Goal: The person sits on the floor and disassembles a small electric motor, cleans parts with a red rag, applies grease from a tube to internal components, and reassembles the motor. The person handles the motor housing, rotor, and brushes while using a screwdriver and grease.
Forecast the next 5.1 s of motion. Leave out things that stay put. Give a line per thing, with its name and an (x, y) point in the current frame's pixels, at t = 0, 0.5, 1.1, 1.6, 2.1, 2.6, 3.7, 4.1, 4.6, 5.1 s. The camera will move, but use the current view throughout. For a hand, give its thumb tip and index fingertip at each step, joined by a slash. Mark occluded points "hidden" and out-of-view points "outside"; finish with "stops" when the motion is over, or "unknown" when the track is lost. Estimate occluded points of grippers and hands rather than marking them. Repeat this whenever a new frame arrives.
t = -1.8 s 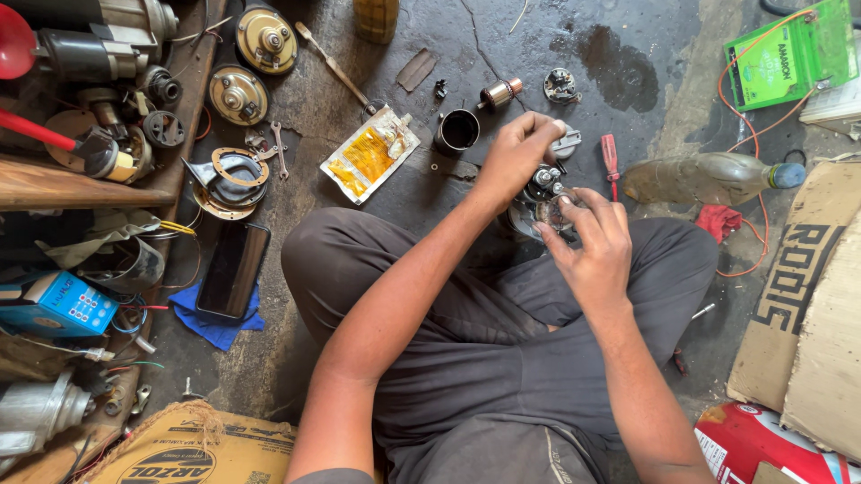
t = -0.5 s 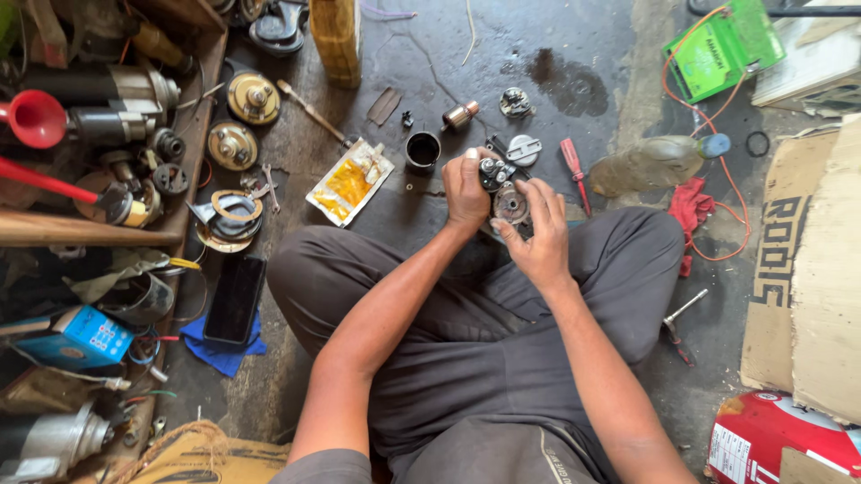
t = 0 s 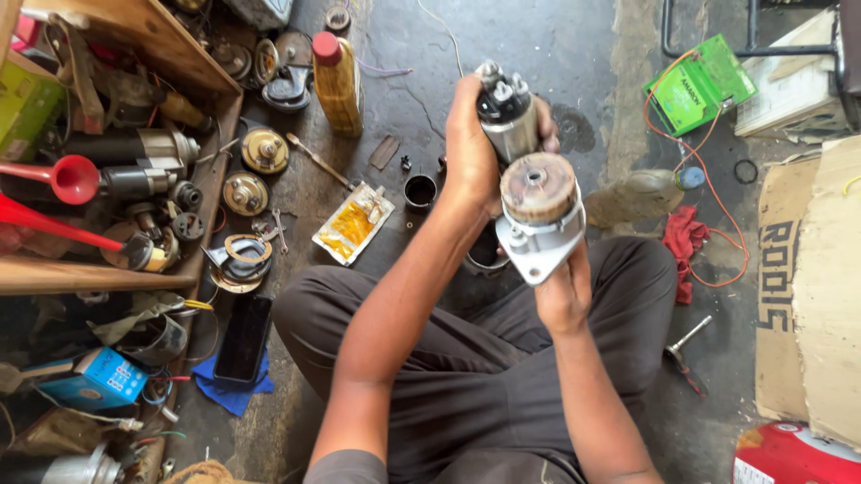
starter motor housing with solenoid: (527, 181) (531, 205) (543, 238) (552, 246) (562, 282) (586, 312) (493, 230) (491, 228) (493, 235) (489, 235)
round brownish gear cover: (538, 186) (538, 231) (539, 269) (546, 281) (547, 314) (563, 336) (503, 239) (501, 238) (531, 227) (547, 193)
left hand: (472, 73)/(532, 129) (479, 85)/(533, 158) (494, 106)/(545, 193) (510, 117)/(551, 206) (526, 164)/(560, 242) (552, 194)/(569, 258) (460, 192)/(483, 205) (456, 195)/(483, 207) (456, 194)/(482, 207) (398, 173)/(428, 172)
right hand: (555, 254)/(547, 216) (544, 269)/(503, 243) (523, 282)/(492, 272) (566, 273)/(515, 292) (572, 278)/(527, 282) (571, 272)/(550, 267) (486, 263)/(509, 217) (486, 256)/(507, 217) (525, 242)/(534, 206) (536, 200)/(555, 172)

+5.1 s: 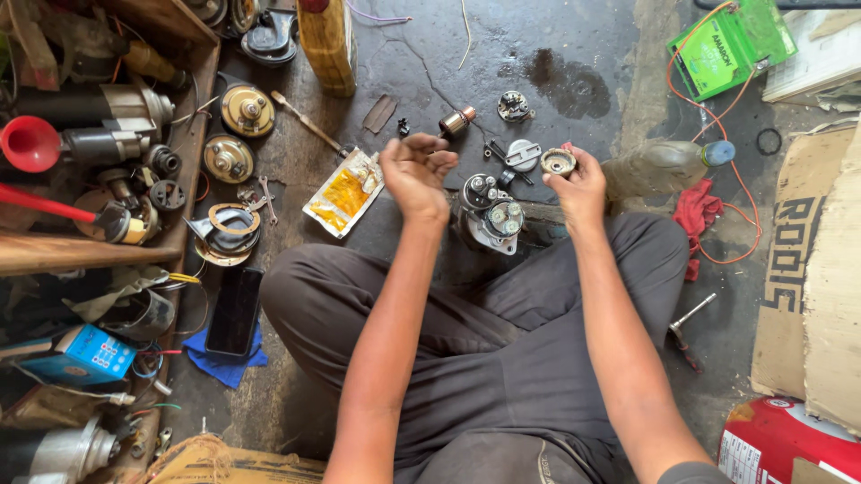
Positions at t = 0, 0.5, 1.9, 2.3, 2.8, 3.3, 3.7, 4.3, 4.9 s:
round brownish gear cover: (557, 164) (552, 129) stops
small metal planet gear: hidden hidden (563, 139) (547, 169) (529, 208) (506, 206) (501, 207) (511, 219) (511, 218)
left hand: (394, 142)/(427, 141) (385, 124)/(409, 129) (380, 119)/(401, 123) (382, 118)/(401, 123) (409, 122)/(427, 129) (413, 123)/(432, 127) (420, 121)/(439, 127) (518, 168)/(509, 161) (513, 195)/(501, 195)
right hand: (545, 173)/(567, 141) (538, 139)/(569, 111) (566, 146)/(560, 130) (607, 333)/(587, 347) (527, 218)/(533, 200) (504, 215)/(509, 199) (502, 212)/(505, 196) (509, 222)/(515, 208) (510, 221)/(515, 211)

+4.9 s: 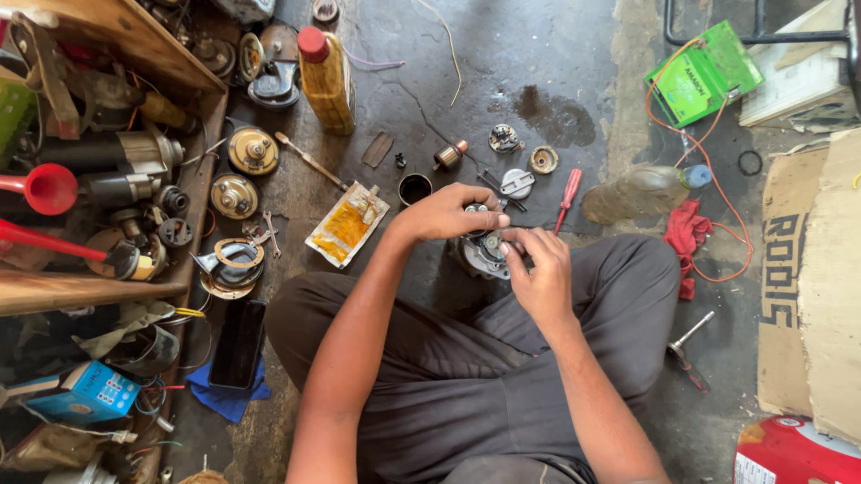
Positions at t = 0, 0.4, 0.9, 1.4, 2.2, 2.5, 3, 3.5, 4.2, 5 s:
round brownish gear cover: (542, 160) (542, 160) (542, 160) (542, 160) (542, 160) (542, 160) (542, 160) (542, 160) (544, 156) (529, 233)
left hand: (504, 222)/(493, 222) (507, 214)/(495, 225) (510, 213)/(494, 223) (512, 211)/(490, 227) (512, 204)/(509, 221) (510, 202)/(511, 221) (509, 201)/(514, 220) (508, 198)/(512, 214) (504, 191)/(507, 207) (497, 179)/(506, 198)
right hand: (503, 247)/(507, 237) (497, 246)/(504, 241) (500, 247)/(508, 238) (511, 241)/(515, 239) (511, 239)/(516, 243) (509, 240)/(517, 243) (511, 236)/(519, 240) (511, 261)/(503, 243) (533, 186)/(533, 145) (514, 246)/(546, 227)

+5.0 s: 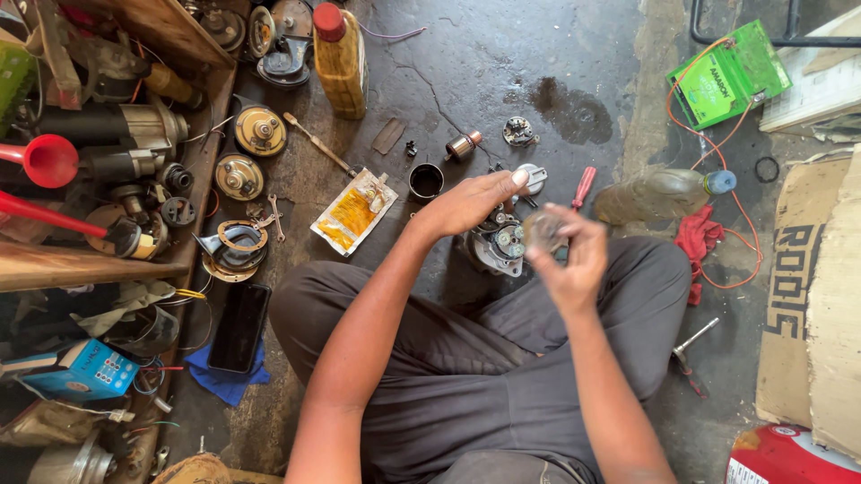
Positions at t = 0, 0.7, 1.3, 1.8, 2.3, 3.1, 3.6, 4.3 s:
round brownish gear cover: (543, 231) (514, 241) stops
left hand: (517, 175)/(523, 194) (516, 175)/(520, 191) (517, 176)/(524, 190) (519, 178)/(524, 191) (520, 182)/(523, 198) (519, 252)/(526, 195) (504, 234)/(510, 211) (473, 151)/(480, 144)
right hand: (530, 245)/(564, 227) (499, 256)/(530, 238) (502, 256)/(526, 222) (501, 260)/(520, 218) (502, 260)/(521, 219) (541, 248)/(544, 215) (504, 260)/(525, 222) (694, 260)/(690, 250)

